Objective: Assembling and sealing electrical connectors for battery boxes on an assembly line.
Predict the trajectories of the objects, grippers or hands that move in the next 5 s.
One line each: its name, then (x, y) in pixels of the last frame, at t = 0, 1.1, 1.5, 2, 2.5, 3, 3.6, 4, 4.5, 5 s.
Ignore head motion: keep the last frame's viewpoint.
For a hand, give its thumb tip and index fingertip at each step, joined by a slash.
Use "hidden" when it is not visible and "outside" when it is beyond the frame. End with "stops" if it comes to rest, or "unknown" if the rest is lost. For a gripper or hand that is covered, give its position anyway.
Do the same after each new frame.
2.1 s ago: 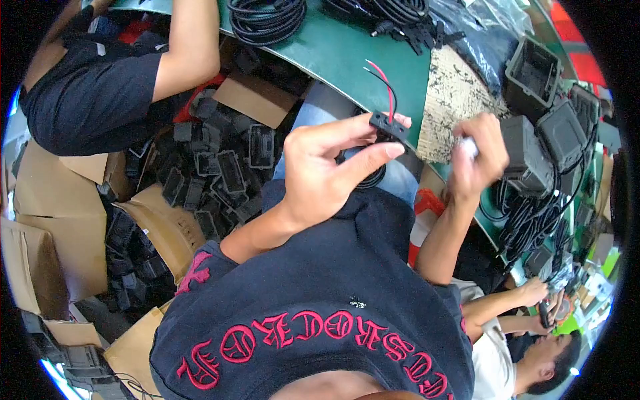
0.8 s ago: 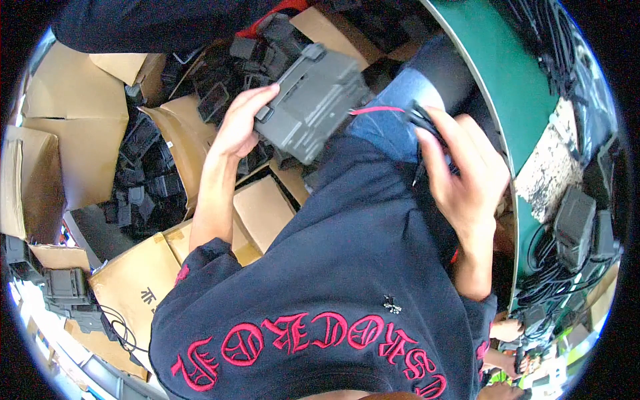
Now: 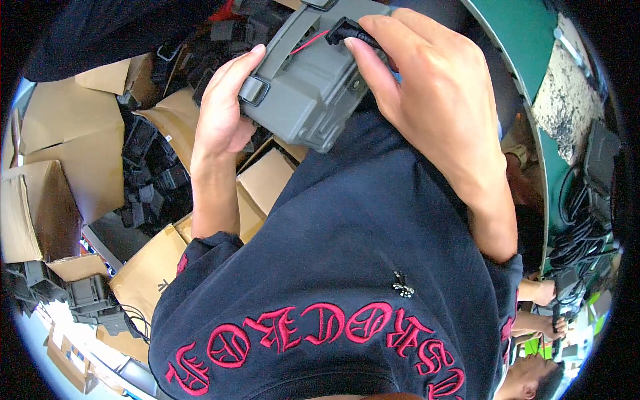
coiled black cable with connector: (350, 34) (347, 56) (343, 52) (336, 60) (335, 38) (477, 90) (500, 107) (468, 98) (576, 293) (580, 263)
grey plastic battery box: (308, 75) (303, 81) (304, 78) (304, 72) (298, 66) (328, 39) (362, 20) outside hidden hidden
left hand: (253, 50)/(279, 53) (255, 48)/(278, 47) (256, 48)/(275, 47) (275, 48)/(286, 51) (248, 43)/(269, 38) (265, 39)/(296, 40) (264, 25)/(305, 28) (202, 32)/(222, 3) unknown
right hand: (356, 51)/(363, 28) (393, 80)/(403, 73) (397, 61)/(403, 53) (408, 40)/(406, 28) (369, 44)/(369, 38) (342, 60)/(352, 39) (359, 61)/(376, 56) (422, 100)/(444, 96) (540, 308)/(552, 302) (578, 252)/(578, 256)

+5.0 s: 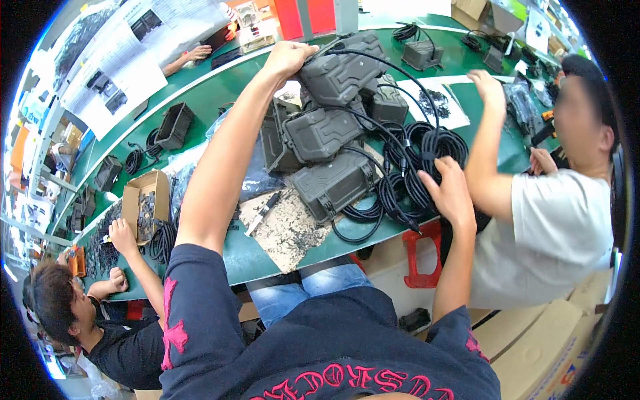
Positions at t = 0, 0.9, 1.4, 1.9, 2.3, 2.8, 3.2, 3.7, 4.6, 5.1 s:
grey plastic battery box: (342, 70) (334, 86) (334, 86) (334, 86) (334, 86) (334, 86) hidden hidden hidden hidden
coiled black cable with connector: (197, 217) (193, 211) (271, 320) (276, 314) (268, 313) (262, 315) (264, 315) (262, 314) (266, 313) (269, 313)
small black rubber gasket: hidden hidden hidden hidden (240, 196) (213, 274) (230, 287) (236, 290) (248, 292) (252, 294)
left hand: (320, 47)/(321, 55) (179, 267)/(188, 258) (123, 215)/(138, 207) (205, 277)/(203, 266) (209, 283)/(220, 278) (228, 285)/(236, 284) (238, 288)/(238, 284) (237, 304)/(222, 269) (254, 300)/(240, 291) (258, 302)/(244, 293)
right hand: (425, 174)/(436, 165) (191, 227)/(192, 212) (313, 344)/(298, 330) (237, 205)/(231, 196) (236, 202)/(229, 193) (217, 266)/(210, 260) (234, 283)/(226, 277) (249, 292)/(237, 283) (253, 288)/(238, 283) (258, 294)/(249, 289)

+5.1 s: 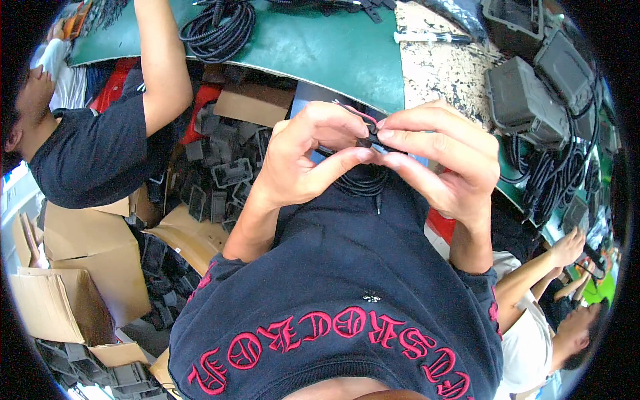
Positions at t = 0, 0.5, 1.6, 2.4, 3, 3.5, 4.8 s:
sealant syringe: (433, 38) (433, 38) (461, 108) (463, 117) (474, 190) (437, 93) (437, 93)
coiled black cable with connector: (362, 175) (365, 164) (361, 171) (362, 167) (351, 167) (372, 138) (408, 157)
small black rubber gasket: (374, 137) (344, 109) (368, 123) (377, 127) (359, 104) (367, 77) (422, 95)
left hand: (361, 150)/(355, 122) (344, 128)/(338, 95) (367, 145)/(373, 105) (380, 154)/(362, 108) (358, 118)/(337, 89) (386, 95)/(353, 75) unknown
right hand: (391, 149)/(392, 133) (367, 127)/(364, 112) (553, 90)/(511, 138) (553, 91)/(514, 146) (499, 288)/(454, 203) (367, 110)/(385, 90) (419, 109)/(438, 92)

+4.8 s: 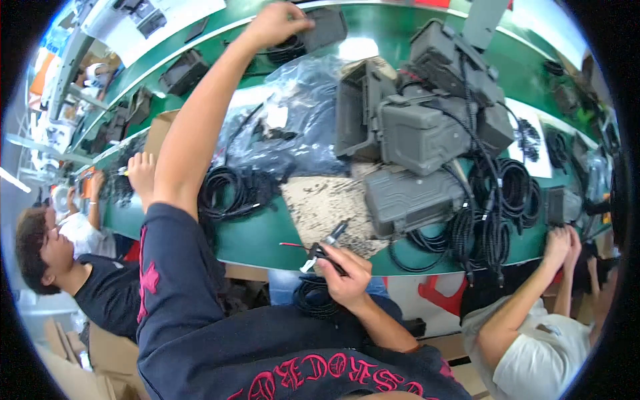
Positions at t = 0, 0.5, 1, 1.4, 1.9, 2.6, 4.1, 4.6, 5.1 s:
coiled black cable with connector: (318, 296) (314, 307) (286, 322) (259, 299) (256, 300) (254, 295) (291, 321) (358, 325) (508, 205)
small black rubber gasket: (316, 251) (323, 240) (285, 283) (245, 298) (244, 298) (242, 292) hidden hidden hidden
grey plastic battery box: (322, 28) (254, 129) (243, 259) (240, 280) (240, 283) (239, 284) (266, 241) (173, 156) (492, 88)
left hand: (310, 34)/(300, 31) (265, 162)/(247, 139) (199, 267)/(216, 264) (204, 285)/(220, 282) (204, 283)/(218, 283) (204, 282)/(219, 282) (225, 252)/(228, 260) (107, 169)/(123, 168) (510, 47)/(493, 37)
right hand: (320, 260)/(325, 244) (327, 249)/(331, 236) (290, 287)/(291, 273) (258, 303)/(253, 293) (257, 305)/(257, 296) (256, 299)/(254, 289) (277, 287)/(276, 275) (360, 350)/(365, 329) (501, 196)/(520, 194)

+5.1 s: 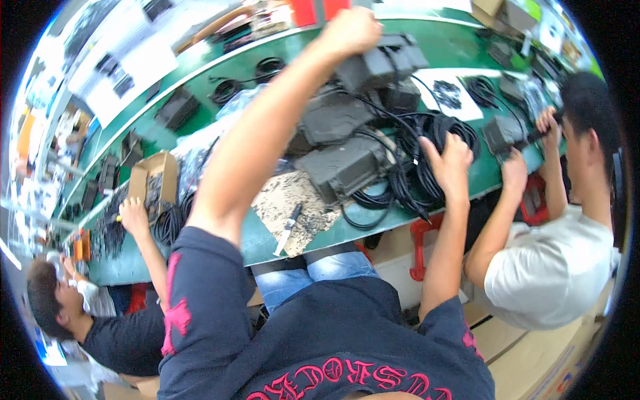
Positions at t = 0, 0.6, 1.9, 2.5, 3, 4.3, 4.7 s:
grey plastic battery box: (383, 62) (408, 95) stops
coiled black cable with connector: (270, 69) (288, 63) (304, 275) (301, 289) (300, 286) (293, 289) (306, 288)
coiled black cable with connector: (226, 92) (235, 86) (200, 207) stops
small black rubber gasket: hidden hidden hidden hidden (254, 202) (225, 269) (234, 245)
left hand: (388, 26)/(378, 25) (241, 73)/(239, 75) (136, 228)/(151, 221) (212, 269)/(217, 267) (209, 263)/(215, 259) (196, 304)/(215, 247) (255, 261)/(235, 256)
right hand: (431, 144)/(450, 138) (252, 47)/(255, 47) (280, 310)/(277, 286) (256, 182)/(253, 177) (248, 197)/(245, 190) (241, 276)/(229, 270) (242, 250)/(237, 239)

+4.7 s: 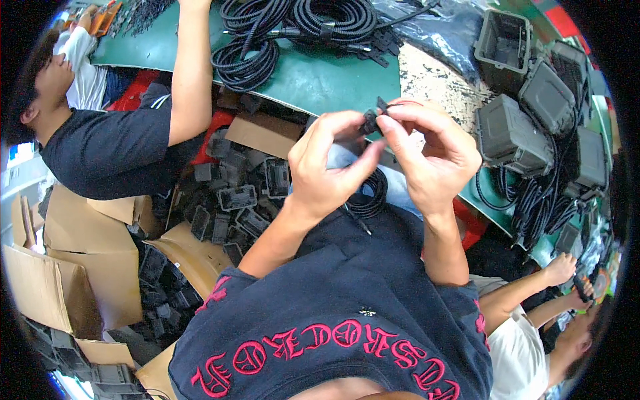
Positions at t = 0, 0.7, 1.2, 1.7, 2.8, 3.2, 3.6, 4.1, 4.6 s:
sealant syringe: hidden hidden hidden hidden (443, 152) (441, 152) (439, 147) (445, 162) (431, 212)
coiled black cable with connector: (364, 193) (357, 200) (360, 197) (371, 202) (358, 202) (357, 203) (353, 199) (350, 189) (345, 186)
small black rubber gasket: (383, 107) (382, 120) (382, 138) (356, 146) (376, 160) (377, 165) (378, 179) (378, 168) (379, 165)
left hand: (377, 143)/(358, 117) (379, 140)/(345, 99) (374, 156)/(363, 125) (336, 140)/(345, 114) (367, 172)/(389, 160) (363, 181)/(391, 174) (359, 192)/(392, 184) (381, 188)/(383, 163) (381, 177)/(374, 154)
right hand: (388, 123)/(399, 105) (396, 134)/(400, 116) (403, 151)/(399, 134) (372, 152)/(376, 139) (520, 141)/(492, 171) (512, 138)/(489, 170) (505, 122)/(485, 165) (517, 143)/(490, 184) (509, 284)/(447, 259)

